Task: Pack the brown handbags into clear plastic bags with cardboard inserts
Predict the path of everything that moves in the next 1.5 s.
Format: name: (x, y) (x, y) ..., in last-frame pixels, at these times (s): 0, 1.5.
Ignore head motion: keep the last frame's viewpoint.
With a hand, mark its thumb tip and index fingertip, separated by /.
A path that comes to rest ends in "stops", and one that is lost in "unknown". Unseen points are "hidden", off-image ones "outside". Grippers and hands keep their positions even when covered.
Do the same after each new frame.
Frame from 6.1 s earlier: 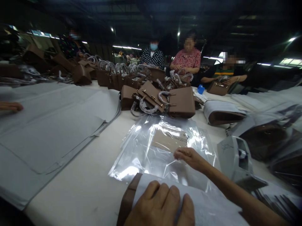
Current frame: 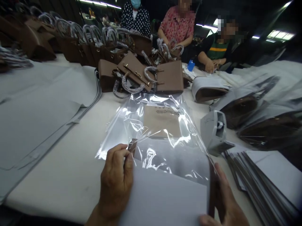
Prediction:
brown handbag in white wrap: (172, 173) (173, 205)
clear plastic bag: (163, 132) (167, 139)
left hand: (129, 157)/(131, 157) (141, 151)/(143, 148)
right hand: (196, 196)/(216, 163) outside/(183, 217)

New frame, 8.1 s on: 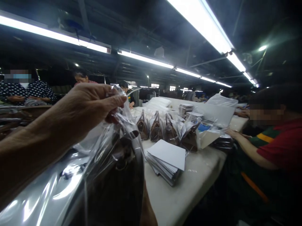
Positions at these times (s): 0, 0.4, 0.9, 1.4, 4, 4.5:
brown handbag in white wrap: (109, 185) (155, 139) (194, 147) (223, 163) hidden hidden
clear plastic bag: (101, 169) (156, 128) (199, 137) (225, 156) hidden hidden
brown handbag in white wrap: hidden hidden (139, 117) (139, 117) (112, 116) (51, 128)
left hand: (128, 99)/(123, 113) (171, 89)/(169, 96) (213, 105)/(208, 111) (191, 125)/(191, 121) unknown
right hand: (127, 213)/(145, 181) (159, 154)/(171, 142) (192, 164)/(196, 160) (219, 177)/(229, 178) (113, 111)/(112, 113) (62, 149)/(76, 154)

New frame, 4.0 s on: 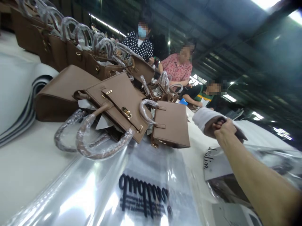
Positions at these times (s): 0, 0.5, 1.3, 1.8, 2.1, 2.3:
clear plastic bag: (127, 188) (127, 188) (127, 188) outside outside outside

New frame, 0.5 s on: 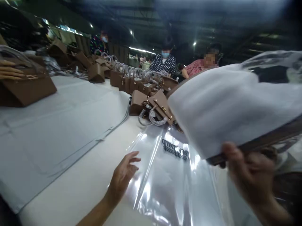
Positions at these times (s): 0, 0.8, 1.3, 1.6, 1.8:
brown handbag in white wrap: (236, 113) (94, 146) (98, 147) stops
clear plastic bag: (172, 176) (172, 176) (178, 181) (181, 182) (187, 188)
left hand: (133, 166)/(137, 154) (83, 165)/(68, 145) outside/(160, 205) outside/(174, 211) outside/(178, 212)
right hand: (222, 148)/(232, 168) (163, 219)/(170, 201) (179, 217)/(181, 210) (191, 220)/(193, 224) (202, 225)/outside

